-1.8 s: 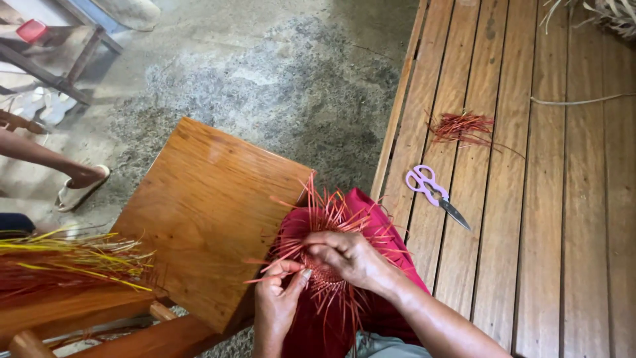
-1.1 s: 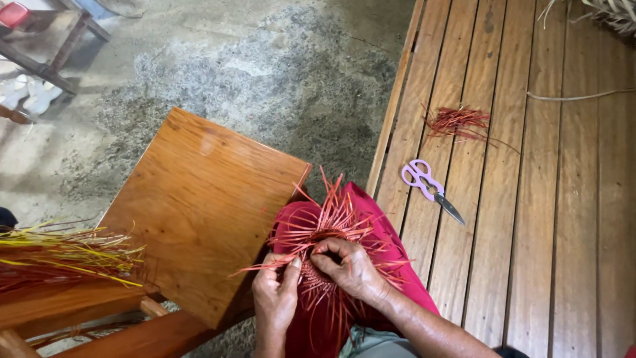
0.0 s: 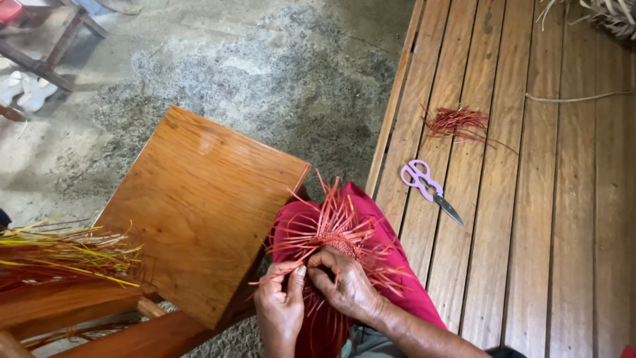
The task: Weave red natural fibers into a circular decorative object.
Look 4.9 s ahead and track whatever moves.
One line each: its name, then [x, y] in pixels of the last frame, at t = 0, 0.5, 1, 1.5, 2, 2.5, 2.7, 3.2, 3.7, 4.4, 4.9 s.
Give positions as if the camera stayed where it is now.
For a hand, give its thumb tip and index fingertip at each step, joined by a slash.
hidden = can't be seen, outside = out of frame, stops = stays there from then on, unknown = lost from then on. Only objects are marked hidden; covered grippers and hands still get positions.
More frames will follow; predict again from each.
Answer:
left hand: [302, 270]/[297, 268] [299, 270]/[297, 266] [301, 277]/[300, 271] [300, 275]/[301, 265] [302, 274]/[302, 266] [303, 274]/[294, 258] [304, 276]/[295, 277] [301, 273]/[299, 269] [297, 270]/[295, 265] [296, 266]/[290, 262] [290, 263]/[290, 261]
right hand: [315, 274]/[312, 268] [316, 262]/[315, 262] [315, 270]/[309, 261] [318, 264]/[314, 262] [314, 272]/[311, 266] [311, 264]/[301, 260] [314, 272]/[299, 269] [315, 266]/[313, 264] [314, 265]/[315, 262] [313, 269]/[311, 267] [315, 265]/[315, 264]

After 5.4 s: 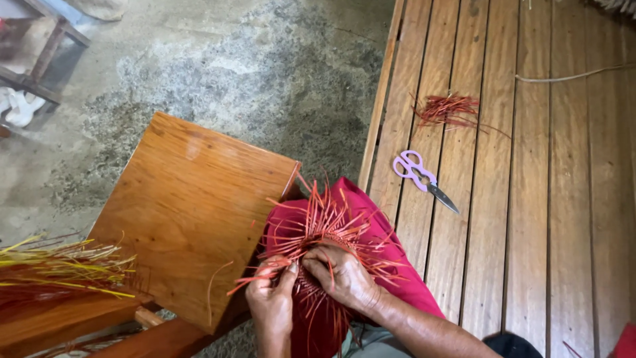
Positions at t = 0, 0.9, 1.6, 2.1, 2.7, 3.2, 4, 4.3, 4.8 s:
right hand: [310, 266]/[307, 264] [307, 274]/[295, 261] [308, 266]/[300, 265] [299, 278]/[297, 269] [301, 272]/[300, 269] [303, 262]/[300, 258] [306, 263]/[296, 256] [297, 258]/[291, 251] [303, 259]/[297, 246]

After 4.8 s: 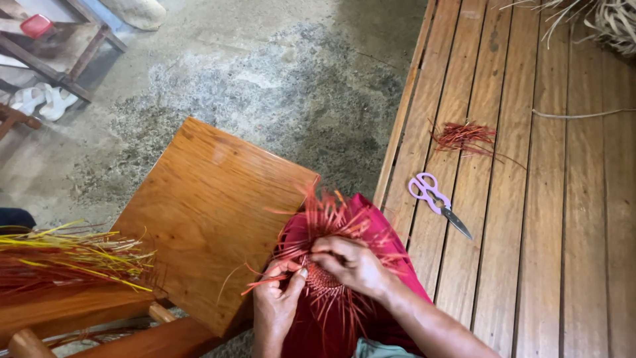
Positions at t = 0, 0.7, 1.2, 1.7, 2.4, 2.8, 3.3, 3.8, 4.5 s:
left hand: [302, 275]/[301, 272] [300, 268]/[296, 266] [303, 272]/[300, 268] [304, 272]/[301, 271] [301, 270]/[304, 266] [304, 272]/[296, 257] [305, 276]/[303, 269] [302, 273]/[290, 265] [308, 286]/[305, 280]
right hand: [317, 262]/[312, 248] [314, 264]/[314, 259] [319, 268]/[310, 250] [312, 267]/[311, 261] [319, 260]/[315, 256] [309, 258]/[302, 254] [317, 272]/[315, 261] [320, 272]/[319, 269] [320, 276]/[320, 268]

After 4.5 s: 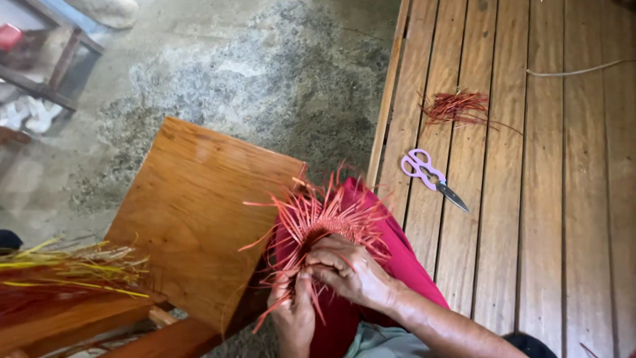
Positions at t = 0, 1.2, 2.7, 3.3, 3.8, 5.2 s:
red woven fiber basket: [326, 249] [322, 254] [319, 257] [318, 259] [322, 263] [322, 255]
left hand: [304, 280]/[302, 274] [291, 277]/[294, 275] [297, 276]/[292, 269] [293, 277]/[295, 270] [297, 280]/[289, 262] [296, 270]/[289, 265]
right hand: [311, 273]/[311, 265] [313, 265]/[308, 260] [308, 270]/[303, 268] [312, 269]/[302, 263] [309, 270]/[289, 270] [307, 264]/[304, 256]

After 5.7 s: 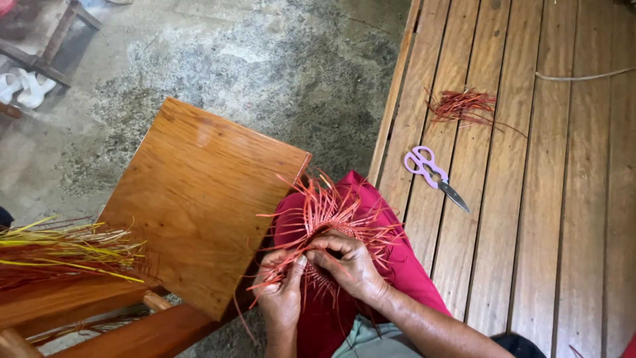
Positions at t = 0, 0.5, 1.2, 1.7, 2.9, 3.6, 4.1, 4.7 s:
left hand: [302, 262]/[290, 257] [303, 260]/[295, 256] [301, 261]/[300, 254] [298, 258]/[300, 256] [303, 263]/[299, 257] [304, 266]/[295, 256] [293, 262]/[289, 253] [305, 258]/[298, 246]

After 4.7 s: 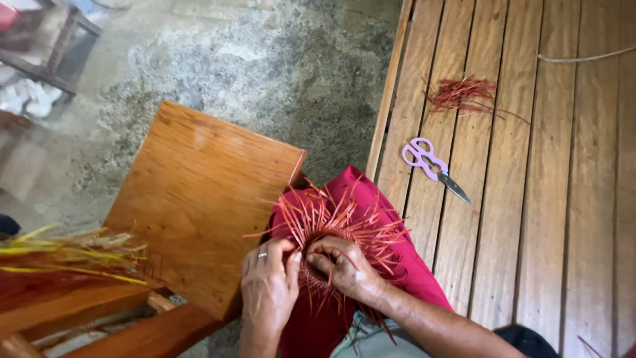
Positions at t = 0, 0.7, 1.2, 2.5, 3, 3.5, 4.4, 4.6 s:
left hand: [300, 256]/[292, 245] [298, 266]/[294, 259] [308, 267]/[305, 255] [308, 267]/[308, 260] [307, 266]/[301, 253] stops

